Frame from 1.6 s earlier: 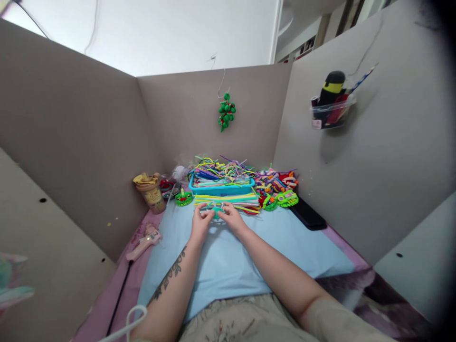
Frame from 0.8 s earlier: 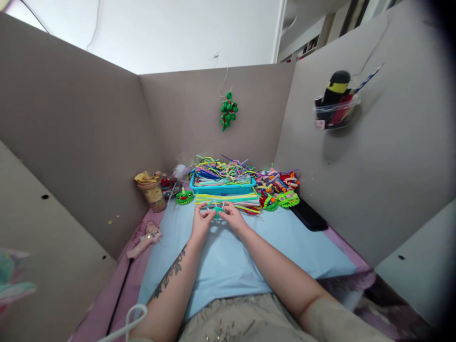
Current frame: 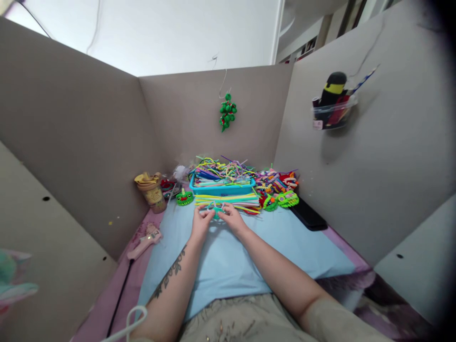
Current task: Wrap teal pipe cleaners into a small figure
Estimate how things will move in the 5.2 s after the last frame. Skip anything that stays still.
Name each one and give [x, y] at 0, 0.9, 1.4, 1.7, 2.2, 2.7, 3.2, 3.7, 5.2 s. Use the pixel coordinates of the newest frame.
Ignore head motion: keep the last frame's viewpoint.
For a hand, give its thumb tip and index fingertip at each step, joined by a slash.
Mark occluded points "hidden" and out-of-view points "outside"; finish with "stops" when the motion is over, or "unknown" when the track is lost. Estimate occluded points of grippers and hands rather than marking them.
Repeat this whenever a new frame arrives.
teal and lilac pipe cleaner figure: [217, 212] [216, 207] [217, 210] [217, 210] [217, 213] [219, 213] [218, 209] [206, 206] [215, 186]
left hand: [214, 211]/[206, 207] [215, 212]/[206, 204] [217, 212]/[208, 206] [218, 212]/[209, 206] [214, 209]/[207, 205] [216, 210]/[208, 205] [218, 211]/[211, 205] [204, 206]/[199, 208] [221, 196]/[221, 198]
right hand: [218, 213]/[218, 213] [220, 209]/[218, 210] [218, 212]/[222, 215] [219, 211]/[224, 215] [219, 211]/[218, 217] [223, 207]/[221, 213] [224, 207]/[224, 211] [233, 199]/[233, 201] [230, 194]/[228, 195]

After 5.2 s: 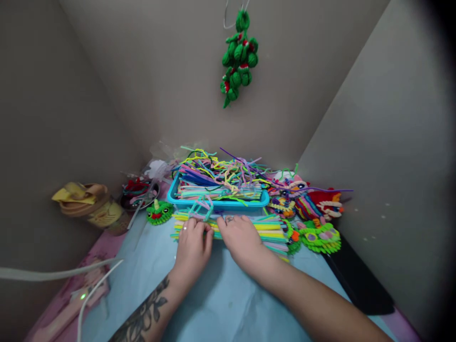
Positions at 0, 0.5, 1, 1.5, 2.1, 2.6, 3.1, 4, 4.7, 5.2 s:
teal and lilac pipe cleaner figure: [201, 209] [146, 189] [132, 189] [117, 193] [108, 178] [11, 174] [76, 185] [136, 194] [130, 194] [152, 204]
bundle of pastel pipe cleaners: [230, 231] [250, 218] [266, 214] [262, 218] [256, 224] [261, 267] [261, 267] [261, 267] [260, 248] [256, 230]
teal pipe cleaner: hidden hidden hidden [189, 216] [171, 213] [147, 209] [153, 185] [192, 205] hidden hidden
darker teal pipe cleaner: hidden hidden hidden hidden hidden hidden [229, 287] [229, 287] [234, 265] [252, 270]
left hand: [209, 231]/[209, 232] [158, 207]/[154, 208] [145, 204]/[142, 206] [136, 207]/[133, 208] [128, 194]/[130, 197] [85, 204]/[86, 208] unknown
right hand: [225, 228]/[221, 226] [254, 224]/[243, 214] [269, 221]/[257, 210] unknown

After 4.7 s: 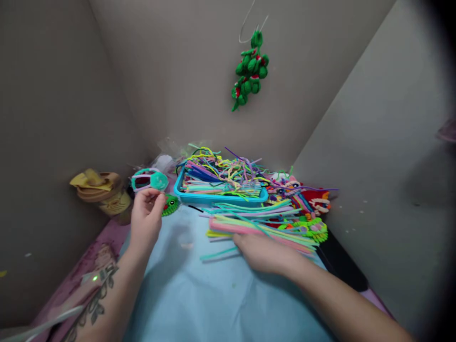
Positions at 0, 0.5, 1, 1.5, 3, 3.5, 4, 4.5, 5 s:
teal and lilac pipe cleaner figure: [150, 181] [172, 189] [184, 161] [170, 160] [141, 157] [165, 163] [189, 169] [192, 167] [210, 168]
bundle of pastel pipe cleaners: [262, 233] [260, 217] [258, 226] stops
teal pipe cleaner: hidden hidden hidden hidden [193, 175] [215, 181] [231, 183] [229, 174] [225, 182]
darker teal pipe cleaner: [239, 249] [256, 251] [224, 198] [226, 207] [252, 227] [252, 227] hidden hidden hidden
left hand: [166, 196]/[160, 192] [180, 203]/[173, 200] [197, 170]/[201, 169] [188, 168]/[189, 168] [138, 162]/[139, 167] [182, 170]/[176, 172] [208, 180]/[204, 183] [204, 182]/[211, 188] [203, 181]/[208, 198]
right hand: [247, 249]/[239, 252] [242, 222]/[243, 229] [218, 195]/[218, 200] [218, 197]/[220, 202] [239, 186]/[239, 191] [248, 188]/[244, 181] [212, 187]/[210, 189] [226, 175]/[226, 178] [220, 181]/[218, 185]

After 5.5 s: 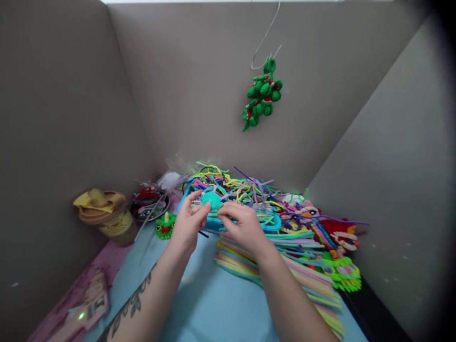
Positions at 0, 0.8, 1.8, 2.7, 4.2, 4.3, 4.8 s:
left hand: [211, 204]/[203, 193] [218, 211]/[208, 197] stops
right hand: [222, 215]/[216, 219] [227, 209]/[220, 209] [224, 211]/[221, 216] [222, 210]/[220, 216] [221, 212]/[220, 215] [222, 211]/[221, 214] [221, 209]/[221, 205]

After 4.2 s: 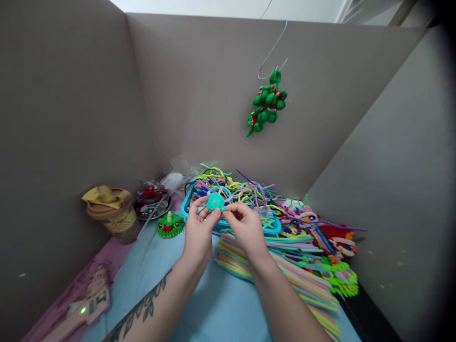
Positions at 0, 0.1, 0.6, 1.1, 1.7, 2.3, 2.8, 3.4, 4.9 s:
teal and lilac pipe cleaner figure: [215, 201] [217, 201] [213, 199] [215, 200] [217, 202] [218, 203] [219, 203] [220, 202] [206, 193]
left hand: [221, 209]/[208, 199] [222, 209]/[209, 199] [222, 209]/[204, 197] [221, 208]/[198, 192] [224, 209]/[207, 196] [223, 214]/[199, 186] [222, 215]/[199, 184] [220, 211]/[187, 177] [208, 202]/[205, 195]
right hand: [225, 212]/[224, 215] [226, 211]/[225, 214] [224, 210]/[225, 205] [227, 215]/[219, 211] [231, 214]/[227, 210] [231, 215]/[224, 214] [230, 217]/[223, 218] [230, 213]/[231, 215] [238, 210]/[233, 203]

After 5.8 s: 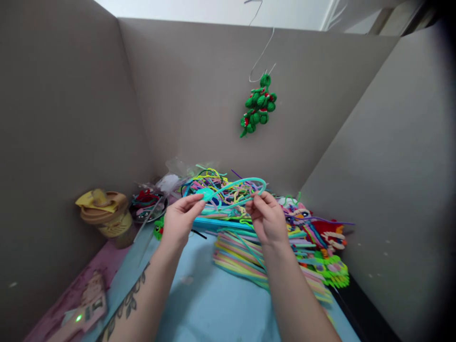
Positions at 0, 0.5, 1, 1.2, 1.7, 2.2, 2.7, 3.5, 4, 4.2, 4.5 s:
teal and lilac pipe cleaner figure: [205, 196] [215, 200] [213, 199] [208, 196] [190, 188] [213, 197] [217, 199] [220, 202] [209, 198] [208, 199] [214, 202]
teal pipe cleaner: [249, 181] [242, 199] [244, 203] [234, 192] [194, 255] [217, 263] [222, 279] [267, 237] [249, 244] [245, 223] [258, 204]
left hand: [205, 202]/[202, 195] [215, 211]/[213, 205] [215, 216]/[219, 209] [210, 211]/[212, 205] [192, 197]/[188, 191] [214, 210]/[214, 205] [220, 215]/[220, 211] [222, 216]/[221, 213] [213, 208]/[210, 203] [213, 209]/[210, 204] [218, 211]/[215, 207]
right hand: [255, 196]/[256, 198] [231, 207]/[236, 215] [217, 218]/[217, 211] [214, 216]/[221, 208] [209, 281]/[197, 269] [226, 210]/[224, 210] [230, 208]/[230, 206] [227, 210]/[228, 215] [219, 224]/[211, 218] [208, 233]/[203, 233] [252, 199]/[250, 198]

